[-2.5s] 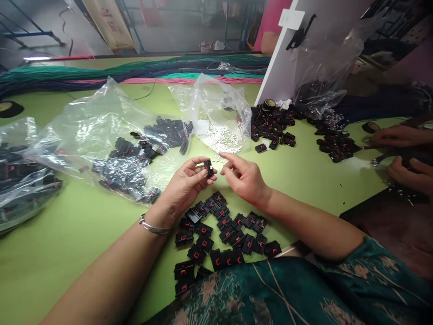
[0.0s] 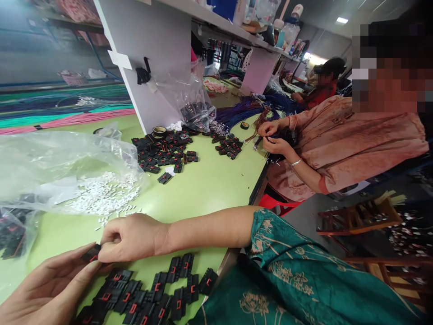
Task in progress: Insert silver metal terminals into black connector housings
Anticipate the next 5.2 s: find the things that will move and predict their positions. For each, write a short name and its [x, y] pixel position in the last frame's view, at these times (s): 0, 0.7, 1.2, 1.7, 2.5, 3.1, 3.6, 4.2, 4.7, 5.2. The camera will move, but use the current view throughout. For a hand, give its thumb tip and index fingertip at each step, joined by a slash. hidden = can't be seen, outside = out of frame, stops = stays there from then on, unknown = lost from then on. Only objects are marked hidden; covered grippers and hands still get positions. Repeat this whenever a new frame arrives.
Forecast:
black connector housing with red clip: hidden hidden [77, 260] [87, 259] [90, 259] [86, 258] [83, 261] [111, 269] [121, 285] [121, 285]
right hand: [97, 253]/[108, 254] [97, 261]/[97, 253] [90, 248]/[93, 252] [102, 251]/[105, 251] [104, 251]/[107, 251] [92, 251]/[97, 254] [103, 248]/[106, 250] [118, 208]/[121, 212] [123, 203]/[126, 206] [144, 213]/[143, 218]

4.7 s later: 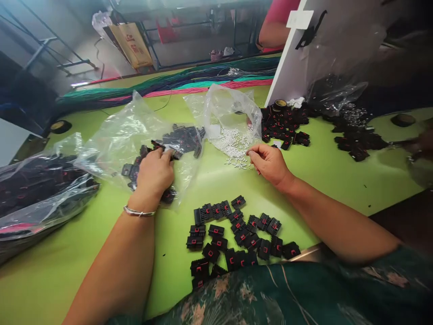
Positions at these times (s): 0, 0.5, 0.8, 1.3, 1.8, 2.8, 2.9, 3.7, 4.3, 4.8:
black connector housing with red clip: hidden [161, 153] [210, 170] [217, 174] [220, 174] [225, 178] stops
left hand: [172, 161]/[174, 154] [173, 153]/[167, 149] [211, 163]/[216, 163] [219, 172]/[219, 166] [222, 177]/[222, 166] [228, 181]/[229, 170] [226, 180]/[228, 169] stops
right hand: [249, 153]/[247, 155] [252, 167]/[249, 171] [247, 168]/[246, 170] [245, 170]/[243, 171] [243, 168]/[243, 170] [232, 180]/[231, 184] [232, 180]/[231, 183] [232, 180]/[229, 183] [229, 182]/[229, 184] [256, 156]/[252, 158]

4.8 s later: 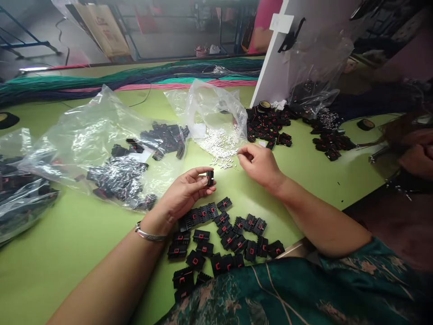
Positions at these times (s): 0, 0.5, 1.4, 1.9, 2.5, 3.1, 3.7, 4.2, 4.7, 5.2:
left hand: [212, 181]/[212, 169] [212, 176]/[211, 165] [214, 181]/[217, 169] [215, 182]/[216, 169] [216, 181]/[214, 169] [217, 182]/[215, 172] [217, 181]/[214, 172] [221, 184]/[219, 176] [219, 182]/[216, 174] [216, 182]/[215, 171]
right hand: [242, 157]/[238, 158] [237, 165]/[236, 167] [216, 174]/[216, 177] [217, 176]/[217, 178] [216, 173]/[217, 176] [217, 180]/[220, 181] [217, 178]/[221, 179] [220, 182]/[224, 183] [219, 181]/[222, 180] [225, 170]/[224, 171]

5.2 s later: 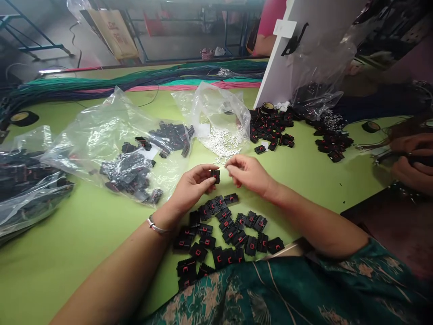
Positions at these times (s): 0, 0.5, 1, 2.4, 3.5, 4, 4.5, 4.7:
pile of black and red connectors: [222, 236] [222, 239] [214, 247] [278, 191] [286, 158] stops
handful of black connector housings: [173, 137] [173, 137] [173, 137] [173, 137] [173, 137] [161, 148] [149, 160] [145, 163]
left hand: [219, 179]/[218, 169] [207, 238]/[220, 198] [201, 288]/[213, 227] [272, 178]/[282, 162] [153, 160]/[161, 155] unknown
right hand: [227, 168]/[226, 169] [253, 236]/[231, 205] [212, 256]/[197, 210] [274, 220]/[266, 195] [270, 171]/[263, 163] [277, 170]/[270, 164] stops

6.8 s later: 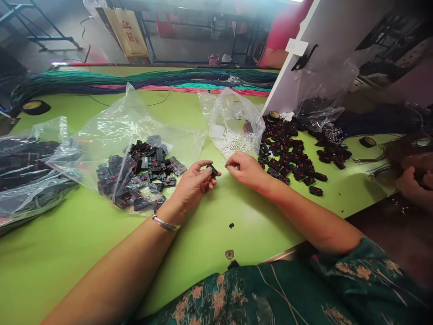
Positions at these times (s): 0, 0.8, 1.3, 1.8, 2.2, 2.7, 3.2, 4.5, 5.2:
black connector housing with red clip: [212, 172] [223, 178] [224, 178] [223, 179] [226, 180] [218, 173] [219, 173] [224, 177] [223, 179]
left hand: [215, 169]/[213, 163] [225, 176]/[227, 171] [225, 176]/[226, 171] [225, 177]/[224, 172] [227, 179]/[227, 174] [220, 170]/[219, 165] [221, 172]/[221, 165] [227, 177]/[226, 170] [228, 179]/[223, 173]
right hand: [229, 166]/[226, 170] [227, 176]/[226, 178] [229, 176]/[228, 180] [227, 179]/[229, 179] [240, 170]/[240, 171] [244, 166]/[241, 169] [241, 167]/[238, 168] [228, 177]/[228, 179] [226, 180]/[230, 181]

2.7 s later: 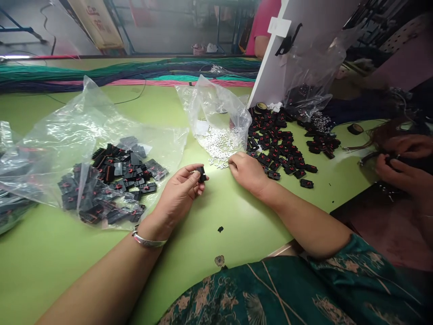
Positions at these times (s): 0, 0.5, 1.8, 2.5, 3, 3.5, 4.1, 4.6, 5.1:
black connector housing with red clip: [202, 174] [203, 174] [208, 178] [209, 180] [211, 182] [209, 178] [210, 179] stops
left hand: [203, 172]/[203, 166] [204, 173]/[206, 165] [211, 179]/[211, 171] [213, 180]/[209, 174] [214, 183]/[212, 176] [212, 178]/[209, 170] [214, 182]/[212, 174] stops
right hand: [233, 163]/[230, 167] [229, 164]/[226, 166] [213, 178]/[214, 180] [212, 181]/[217, 182] [215, 182]/[218, 184] [212, 178]/[214, 180] [214, 183]/[219, 182] stops

